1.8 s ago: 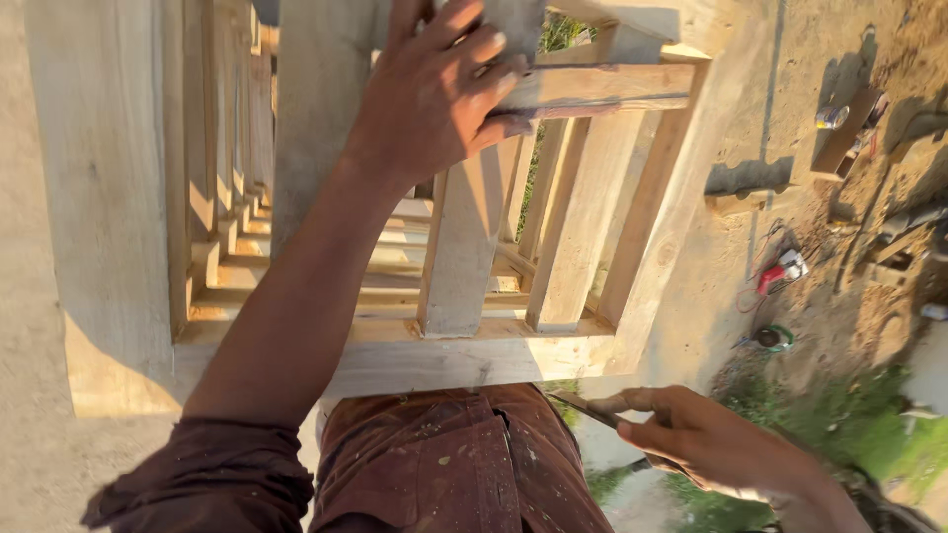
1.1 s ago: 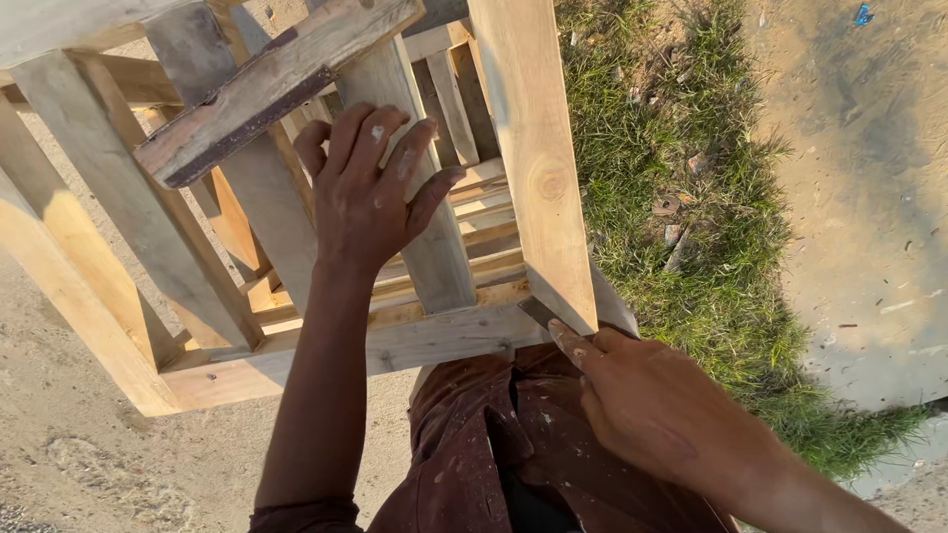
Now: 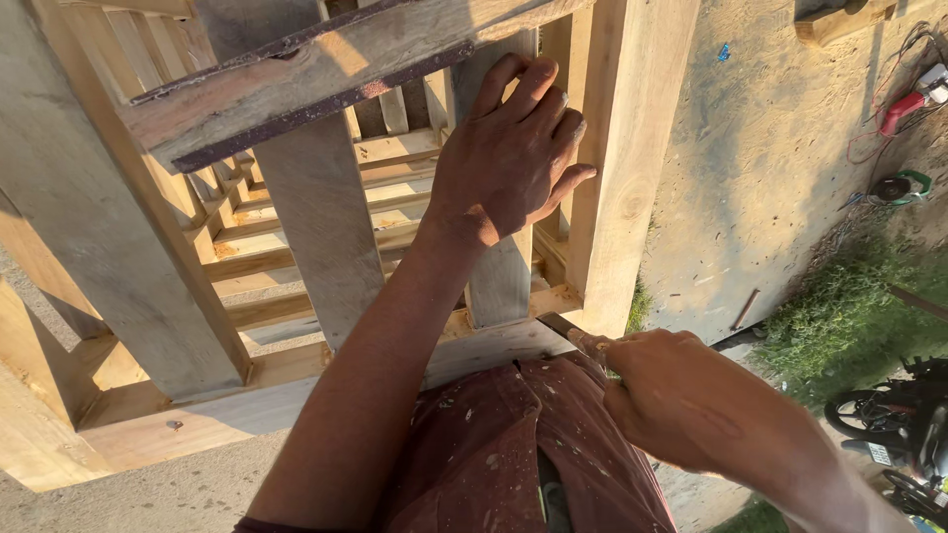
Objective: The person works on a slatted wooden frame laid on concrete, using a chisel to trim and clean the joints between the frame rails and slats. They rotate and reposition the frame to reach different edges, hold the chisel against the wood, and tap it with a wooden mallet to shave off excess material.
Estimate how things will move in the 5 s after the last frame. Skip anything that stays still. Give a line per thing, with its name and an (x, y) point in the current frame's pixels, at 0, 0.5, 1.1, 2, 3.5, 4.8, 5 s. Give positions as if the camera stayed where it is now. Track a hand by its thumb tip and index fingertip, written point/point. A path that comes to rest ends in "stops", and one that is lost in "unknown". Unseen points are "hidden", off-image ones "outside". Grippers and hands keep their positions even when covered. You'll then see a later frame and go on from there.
flat metal chisel: (581, 341) (559, 314) (671, 333) (616, 332) (647, 300) (625, 294) (611, 288)
left hand: (594, 171)/(561, 120) (592, 176)/(562, 123) (589, 170)/(566, 119) (584, 141)/(554, 139) (579, 138)/(553, 130) (585, 114)/(568, 123) (587, 123)/(569, 123)
right hand: (618, 386)/(639, 399) (596, 356)/(604, 360) (679, 380)/(695, 373) (620, 359)/(620, 338) (684, 358)/(694, 332) (653, 322)/(679, 328) (641, 317)/(662, 321)

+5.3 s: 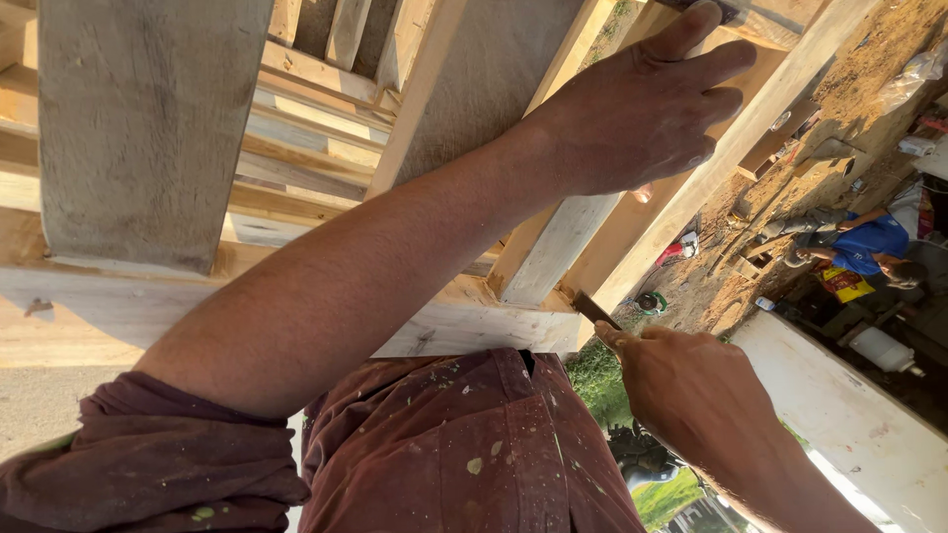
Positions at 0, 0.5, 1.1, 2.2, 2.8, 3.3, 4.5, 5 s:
flat metal chisel: (601, 318) (602, 322) (598, 315) (609, 349) (560, 353) (560, 347) (726, 127) outside
wooden stick with dark sandpaper strip: (755, 18) (755, 18) (755, 18) (755, 18) (755, 18) (755, 18) outside (628, 247)
left hand: (670, 145)/(642, 143) (668, 149)/(647, 146) (667, 144)/(647, 144) (616, 198)/(644, 140) (598, 186)/(592, 134) (592, 196)/(581, 135) outside (476, 203)/(501, 134)
right hand: (632, 355)/(626, 353) (634, 357)/(629, 356) (623, 342)/(615, 342) (607, 392)/(599, 335) (565, 399)/(553, 405) (568, 393)/(554, 394) (693, 161)/(716, 133) (798, 56)/(852, 9)

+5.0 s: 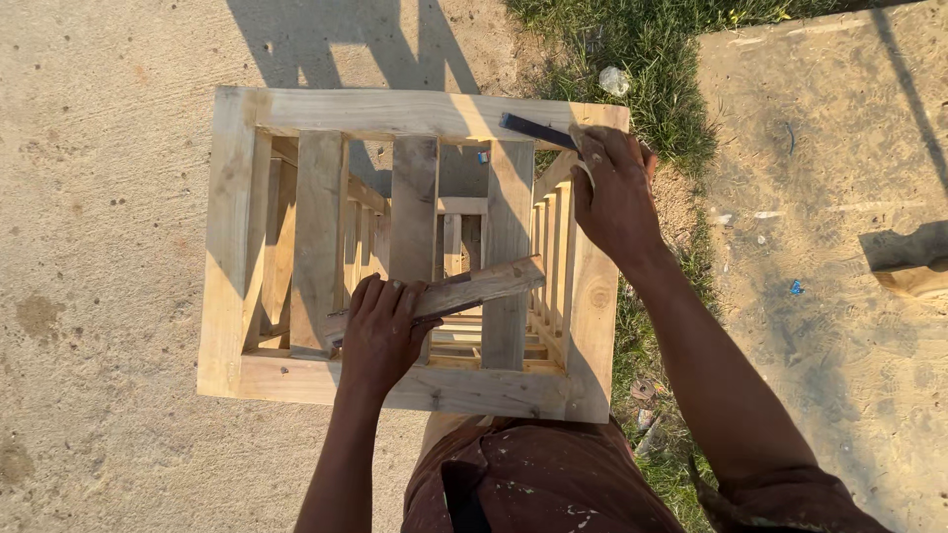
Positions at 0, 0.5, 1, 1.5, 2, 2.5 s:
flat metal chisel: (555, 138) (590, 165) stops
wooden stick with dark sandpaper strip: (441, 299) (483, 345) (637, 375) (538, 382) (536, 398) (526, 378)
left hand: (439, 320)/(419, 282) (502, 354)/(512, 306) (596, 394)/(632, 350) (534, 296)/(524, 252) (539, 292)/(535, 251) (541, 289)/(539, 248)
right hand: (577, 180)/(578, 152) (566, 407)/(585, 351) (668, 396)/(696, 365) (553, 389)/(559, 386) (556, 408)/(567, 406) (550, 398)/(561, 400)

